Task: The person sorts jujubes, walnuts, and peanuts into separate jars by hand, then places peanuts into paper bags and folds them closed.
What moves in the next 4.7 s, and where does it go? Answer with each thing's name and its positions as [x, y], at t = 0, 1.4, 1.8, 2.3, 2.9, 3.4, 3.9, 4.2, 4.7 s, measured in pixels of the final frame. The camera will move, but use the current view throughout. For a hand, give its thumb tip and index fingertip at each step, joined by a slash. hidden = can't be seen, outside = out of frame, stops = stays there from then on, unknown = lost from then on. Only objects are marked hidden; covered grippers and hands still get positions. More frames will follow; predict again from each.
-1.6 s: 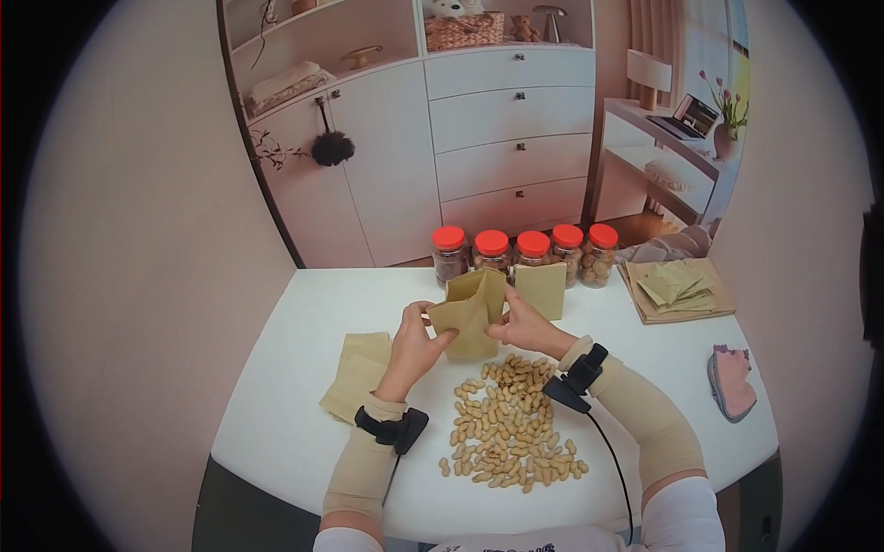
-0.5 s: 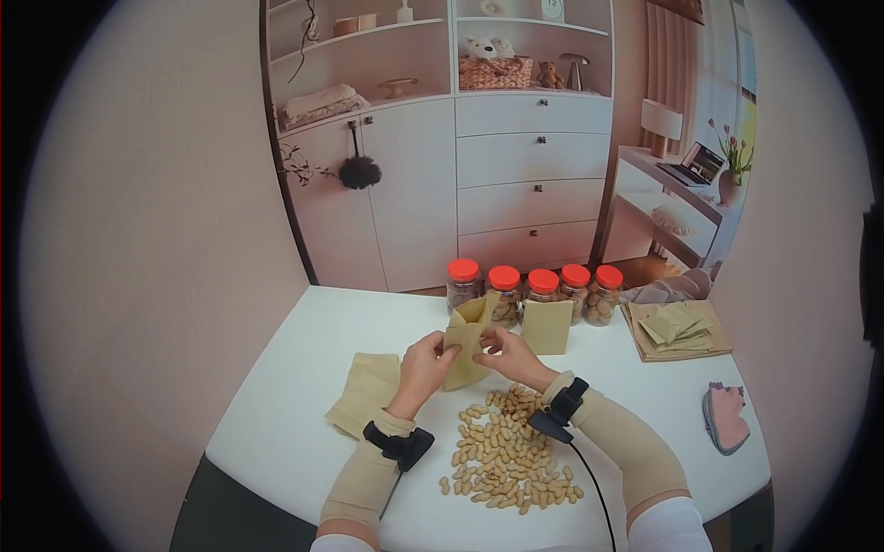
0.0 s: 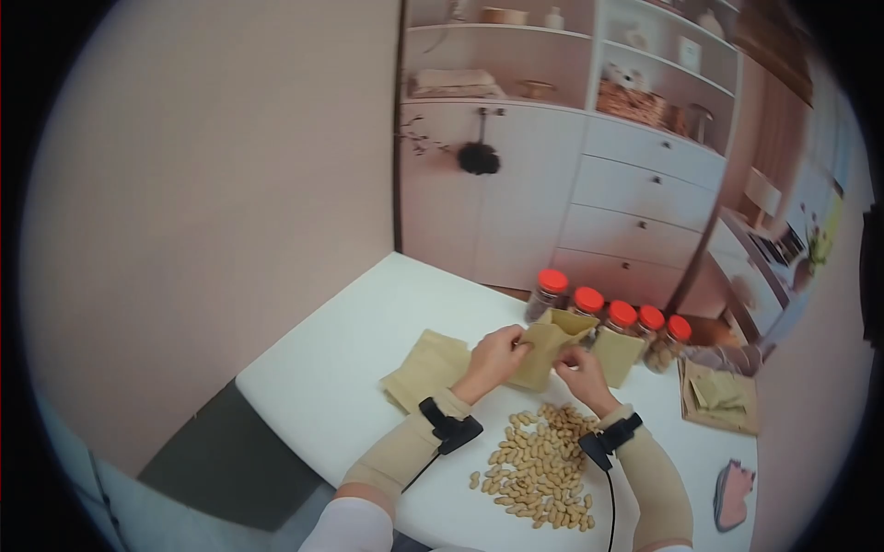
brown paper bag: [548, 348] [533, 366] [531, 368] [550, 343] [569, 345] [573, 341] [575, 335] [573, 343] [573, 343]
left hand: [529, 345]/[521, 342] [515, 345]/[515, 339] [521, 344]/[519, 342] [553, 373]/[553, 362] [549, 388]/[549, 377] [569, 374]/[573, 362] [580, 357]/[572, 356] [556, 377]/[557, 374] [520, 371]/[538, 362]
right hand: [554, 363]/[557, 360] [564, 357]/[563, 347] [558, 368]/[556, 362] [556, 346]/[556, 355] [582, 329]/[584, 328] [605, 384]/[609, 382] [601, 376]/[602, 369] [599, 411]/[590, 397] [607, 440]/[591, 421]

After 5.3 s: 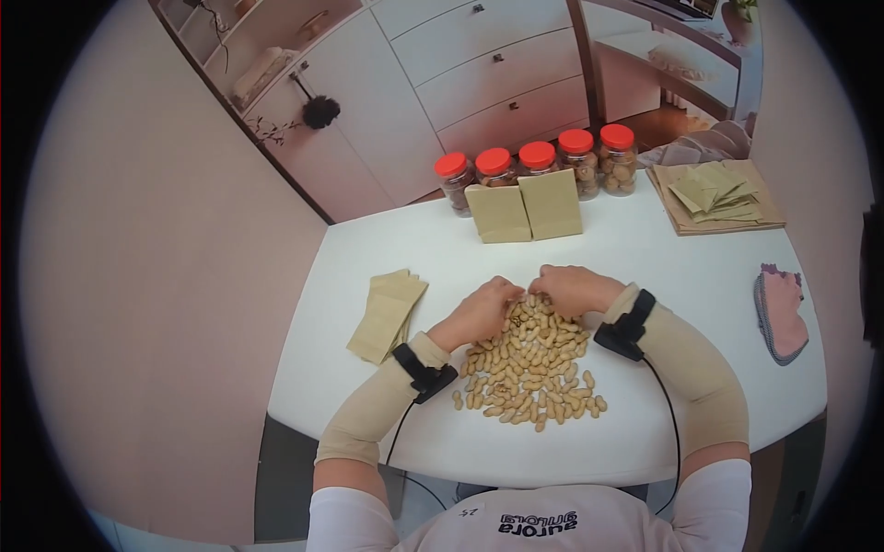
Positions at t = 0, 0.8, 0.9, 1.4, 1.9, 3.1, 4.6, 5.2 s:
brown paper bag: [384, 316] [391, 309] [389, 307] [421, 288] [516, 314] [491, 313] [482, 287] [475, 286]
left hand: [500, 307]/[517, 293] [404, 328]/[376, 319] [399, 322]/[379, 320] [388, 300]/[392, 299] [476, 333]/[486, 327] [458, 358]/[464, 349] [463, 338]/[463, 331] [463, 340]/[458, 335]
right hand: [558, 303]/[534, 295] [597, 275]/[589, 255] [596, 279]/[588, 258] [557, 296]/[548, 277] [549, 350]/[556, 332] [520, 344]/[515, 330] [571, 333]/[562, 318] [570, 337]/[552, 308]

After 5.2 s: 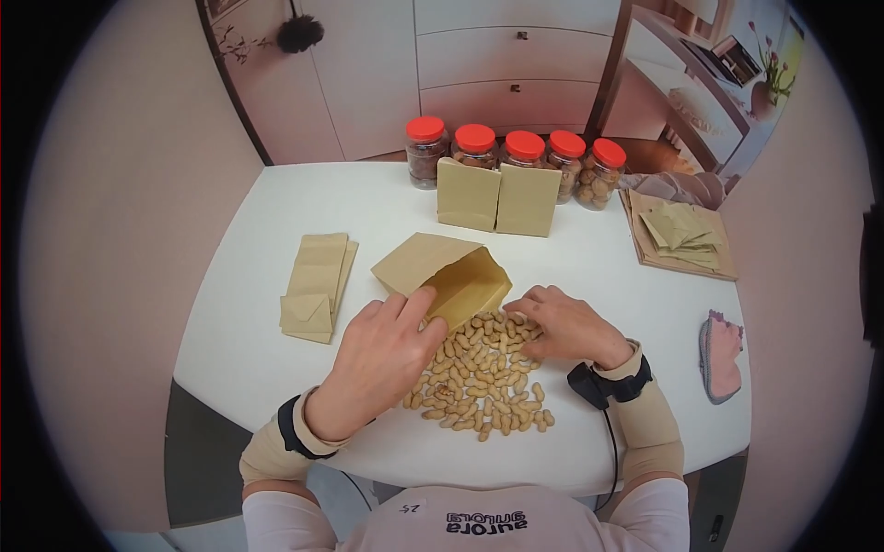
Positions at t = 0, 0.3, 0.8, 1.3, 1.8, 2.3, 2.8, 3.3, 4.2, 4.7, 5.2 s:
brown paper bag: [442, 276] [432, 281] [423, 286] [412, 281] [386, 240] [342, 249] [376, 285] [391, 304] [398, 298] [402, 304] [401, 308]
handful of peanuts: hidden [530, 326] [527, 322] [483, 300] hidden hidden hidden hidden hidden hidden hidden
left hand: [424, 340]/[421, 335] [419, 349]/[418, 340] [416, 352]/[415, 346] [420, 342]/[418, 337] [366, 272]/[364, 266] [328, 253]/[323, 247] [362, 324]/[354, 317] [378, 358]/[373, 352] [384, 351]/[378, 348] [385, 353]/[375, 351] [386, 359]/[376, 357]
right hand: [528, 347]/[512, 312] [528, 354]/[514, 315] [528, 335]/[519, 323] [487, 317]/[470, 292] [502, 212]/[496, 202] [452, 289]/[432, 279] [471, 337]/[458, 306] [475, 327]/[470, 311] [501, 295]/[491, 256] [534, 385]/[520, 333] [528, 372]/[516, 349]

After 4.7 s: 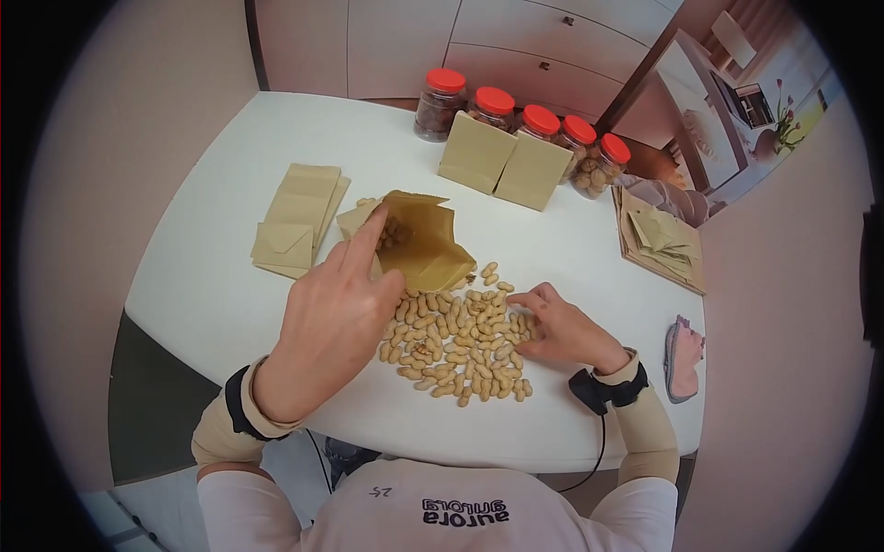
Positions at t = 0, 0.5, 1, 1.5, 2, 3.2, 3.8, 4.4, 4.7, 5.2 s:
brown paper bag: [414, 243] [412, 247] [414, 249] [420, 248] [421, 257] [418, 256] [408, 271] [422, 259] stops
handful of peanuts: [522, 326] [515, 320] [517, 318] [523, 285] hidden hidden hidden hidden hidden hidden
left hand: [384, 294]/[376, 291] [385, 301]/[375, 298] [385, 305]/[378, 300] [395, 307]/[388, 303] [398, 308]/[397, 301] [397, 307]/[394, 299] [397, 305]/[398, 302] stops
right hand: [519, 353]/[510, 299] [515, 339]/[505, 314] [524, 321]/[511, 316] [537, 289]/[523, 277] [528, 252]/[521, 213] [515, 278]/[509, 269] [454, 249]/[442, 228] [503, 296]/[491, 255] [489, 295]/[472, 259] [497, 286]/[487, 273]

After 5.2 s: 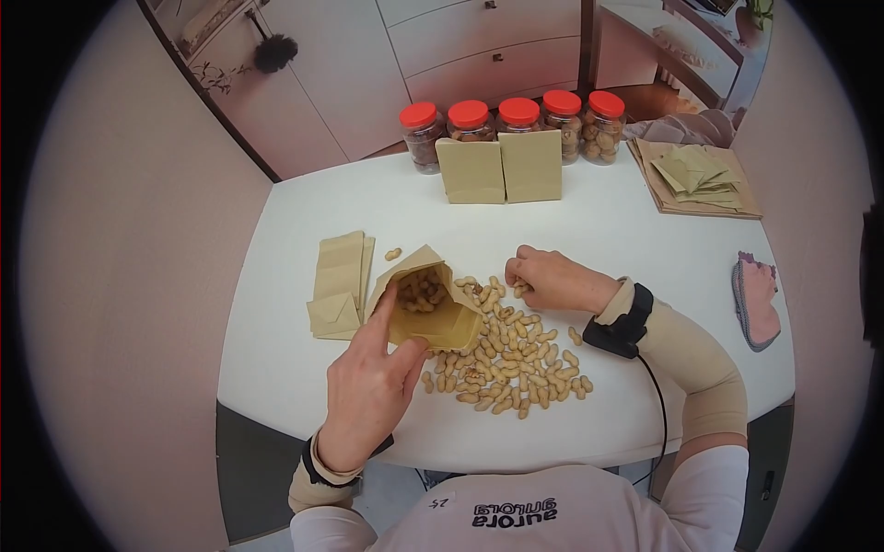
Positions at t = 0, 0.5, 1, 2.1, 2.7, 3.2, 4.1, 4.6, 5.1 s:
brown paper bag: [427, 302] [428, 298] [430, 298] [428, 304] [390, 260] [398, 251] [417, 251] [462, 249] [622, 190]
handful of peanuts: [519, 287] [478, 264] hidden hidden hidden hidden hidden hidden hidden
small dark peanut piece: [532, 295] [532, 295] [532, 295] [525, 267] hidden hidden hidden hidden hidden
left hand: [420, 353]/[416, 349] [416, 352]/[415, 349] [420, 350]/[416, 345] [413, 355]/[409, 350] [360, 300]/[352, 277] [390, 267]/[375, 240] [391, 254]/[393, 244] [480, 300]/[475, 256] [369, 290]/[358, 261]
right hand: [530, 293]/[518, 282] [488, 270]/[478, 244] [545, 310]/[524, 280] [535, 276]/[521, 266] [490, 245]/[477, 222] [417, 251]/[413, 212] [446, 247]/[438, 233] [475, 236]/[483, 235] [624, 145]/[622, 149]

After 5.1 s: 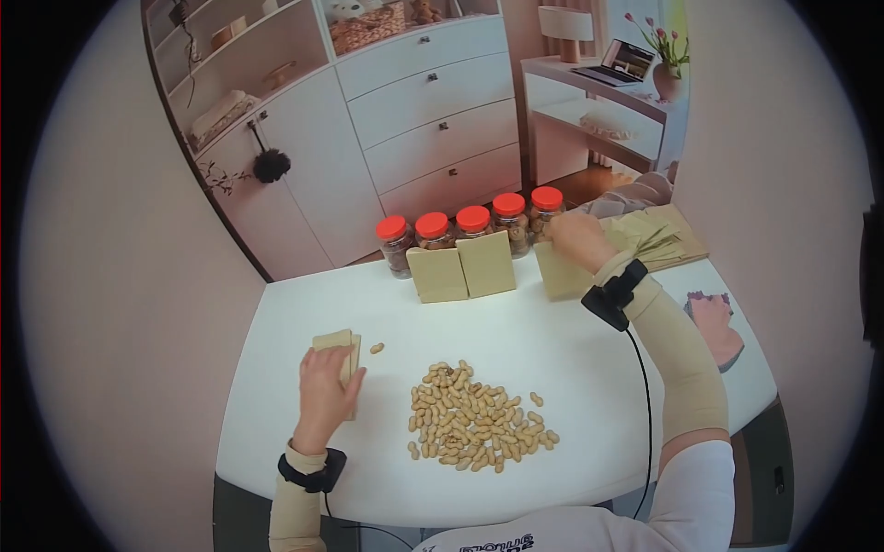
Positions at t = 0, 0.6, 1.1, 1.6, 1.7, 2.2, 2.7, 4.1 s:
brown paper bag: [564, 270] [532, 251] stops
brown paper bag: [336, 362] [336, 362] [336, 362] [336, 362] [336, 362] [336, 362] [334, 372] [455, 297]
pile of peanuts: [474, 418] [474, 418] [474, 418] [474, 418] [470, 419] [483, 402] stops
left hand: [359, 372]/[349, 349] [327, 392]/[317, 367] [380, 361]/[389, 350] [404, 435]/[396, 379] [418, 463]/[401, 389] [466, 426]/[449, 376] [328, 406]/[330, 380] [389, 317]/[396, 307]
right hand: [558, 233]/[558, 236] [534, 233]/[525, 222] [504, 329]/[497, 314] [547, 435]/[504, 380] [555, 449]/[514, 395] [532, 400]/[511, 363] [511, 498]/[479, 484] [527, 295]/[530, 270]

